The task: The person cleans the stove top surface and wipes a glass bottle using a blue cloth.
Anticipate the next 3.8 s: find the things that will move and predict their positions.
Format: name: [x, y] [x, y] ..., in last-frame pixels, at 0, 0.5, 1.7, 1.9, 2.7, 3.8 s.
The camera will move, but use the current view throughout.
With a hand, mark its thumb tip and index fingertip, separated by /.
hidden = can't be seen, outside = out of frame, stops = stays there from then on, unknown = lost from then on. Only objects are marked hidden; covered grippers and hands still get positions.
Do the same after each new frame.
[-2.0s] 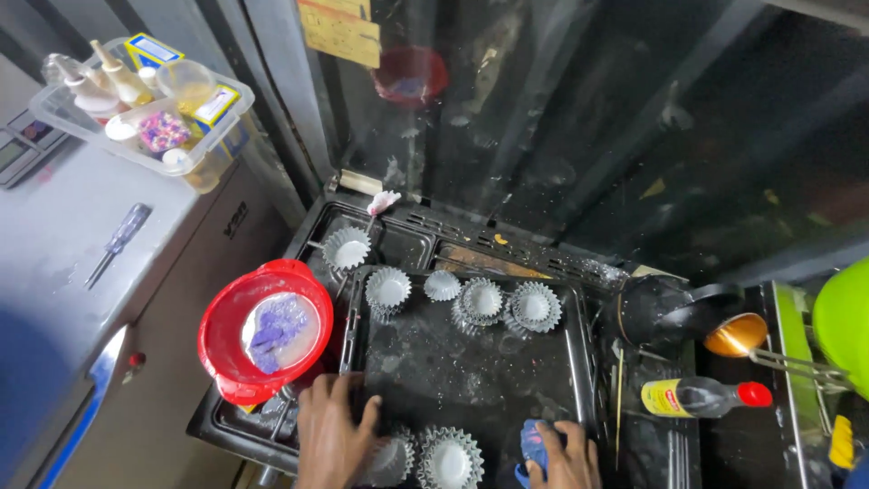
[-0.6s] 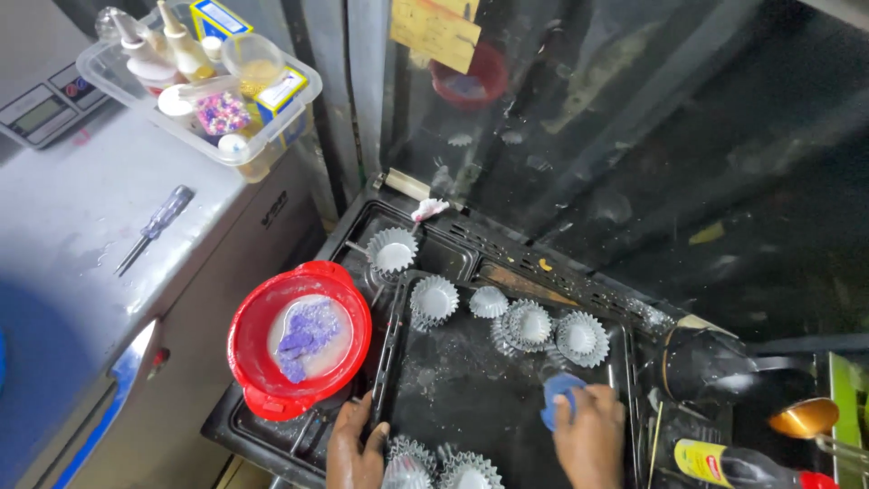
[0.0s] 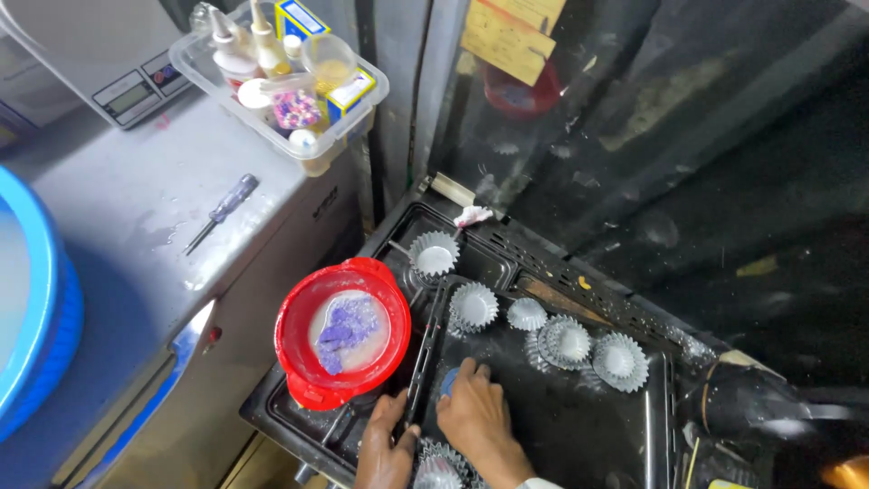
blue cloth: [449, 382] [436, 403] [424, 400] [422, 389] [439, 356] [439, 356]
stack of fluted metal tins: [472, 308] [472, 308] [472, 308] [472, 308] [471, 301] outside
left hand: [413, 431]/[413, 387] [404, 450]/[423, 394] [406, 453]/[422, 395] [397, 453]/[417, 400] [399, 449]/[411, 396] [401, 444]/[404, 399]
right hand: [446, 395]/[466, 373] [440, 388]/[443, 367] [419, 426]/[423, 390] [412, 404]/[421, 375] [479, 338]/[468, 294] [558, 436]/[577, 393]

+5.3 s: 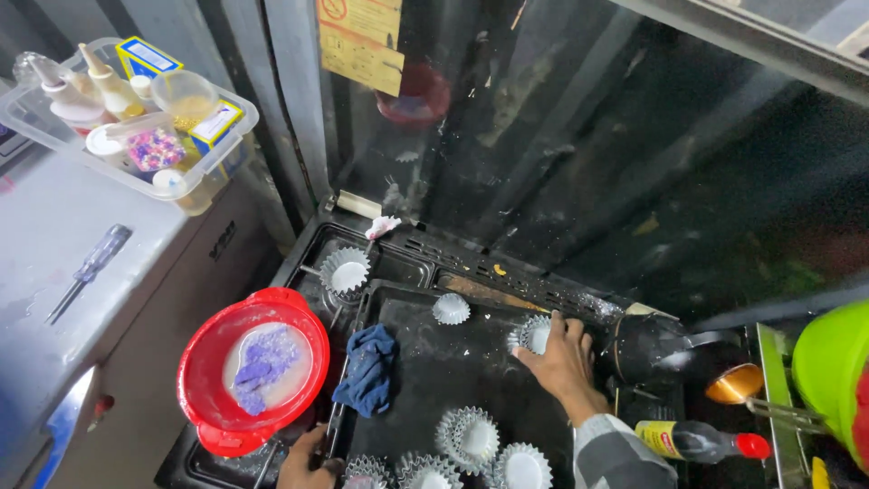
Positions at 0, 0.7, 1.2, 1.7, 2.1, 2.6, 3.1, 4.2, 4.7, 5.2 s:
blue cloth: [365, 369] [365, 369] [365, 369] [365, 369] [362, 364] [378, 312] [438, 321] [485, 362] [532, 370] [531, 366]
stack of fluted metal tins: [534, 337] [567, 479] [563, 487] outside stops
small fluted metal tin: [451, 308] [451, 308] [457, 311] [553, 470] hidden hidden hidden hidden hidden hidden
left hand: [335, 465]/[328, 424] [332, 468]/[327, 424] [335, 461]/[332, 422] [334, 461]/[334, 421] [336, 453]/[335, 405] [326, 451]/[329, 403] [329, 448]/[330, 402] [336, 446]/[344, 407] [334, 457]/[342, 412] [335, 459]/[334, 410]
right hand: [517, 350]/[558, 312] [555, 480]/[555, 429] [467, 332]/[469, 309] [536, 466]/[532, 460] [386, 408]/[363, 382] [390, 343]/[375, 312] [447, 352]/[433, 320] [487, 355]/[490, 362] [564, 361]/[575, 344] [533, 369]/[559, 344]

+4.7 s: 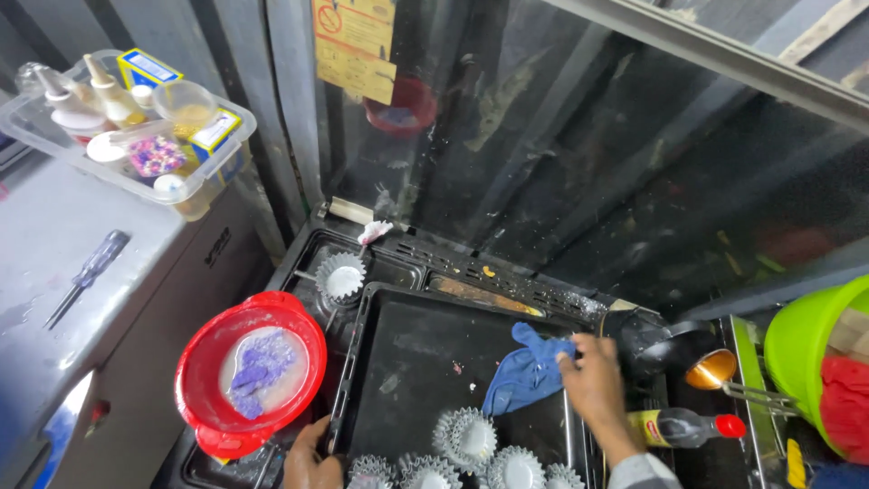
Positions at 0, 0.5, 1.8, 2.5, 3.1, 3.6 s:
blue cloth: [527, 369] [524, 369] [410, 367] [366, 348] [414, 326] [433, 375]
black baking tray: [459, 401] [459, 398] [456, 390] [455, 379] stops
right hand: [557, 359]/[567, 342] [528, 370]/[551, 345] [413, 357]/[413, 340] [364, 346]/[363, 329] [416, 322]/[410, 300] [431, 400]/[433, 358]

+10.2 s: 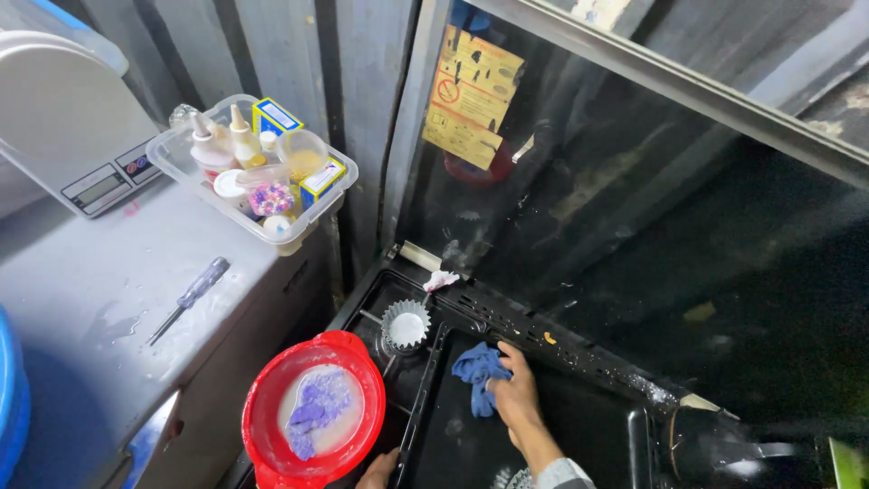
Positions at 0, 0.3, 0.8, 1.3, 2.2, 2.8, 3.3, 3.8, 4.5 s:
blue cloth: [479, 372] [447, 365] [423, 422] [422, 395] [432, 416] [441, 378] [451, 384] [567, 393] [609, 477]
black baking tray: [527, 443] [525, 441] [524, 440] [527, 443] [525, 445] [518, 448] [519, 458] [509, 460] [519, 461]
left hand: [401, 469]/[400, 444] [403, 466]/[406, 441] [403, 466]/[403, 441] [405, 469]/[401, 443] [404, 475]/[407, 444] outside/[395, 443] outside/[390, 441] [388, 488]/[390, 439] outside/[405, 440]
right hand: [492, 384]/[500, 344] [454, 373]/[447, 335] [436, 437]/[412, 413] [441, 416]/[411, 408] [434, 430]/[436, 407] [454, 397]/[452, 367] [455, 424]/[446, 382] [591, 436]/[576, 391] outside

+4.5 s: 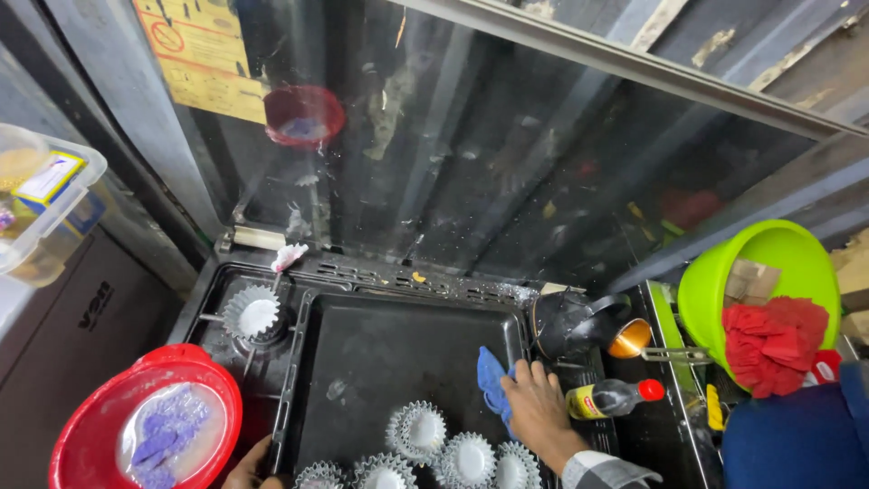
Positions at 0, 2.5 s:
blue cloth: [493, 382] [371, 316]
left hand: [286, 477]/[286, 428] [278, 448]/[275, 439]
right hand: [517, 411]/[508, 386] [394, 332]/[372, 315]

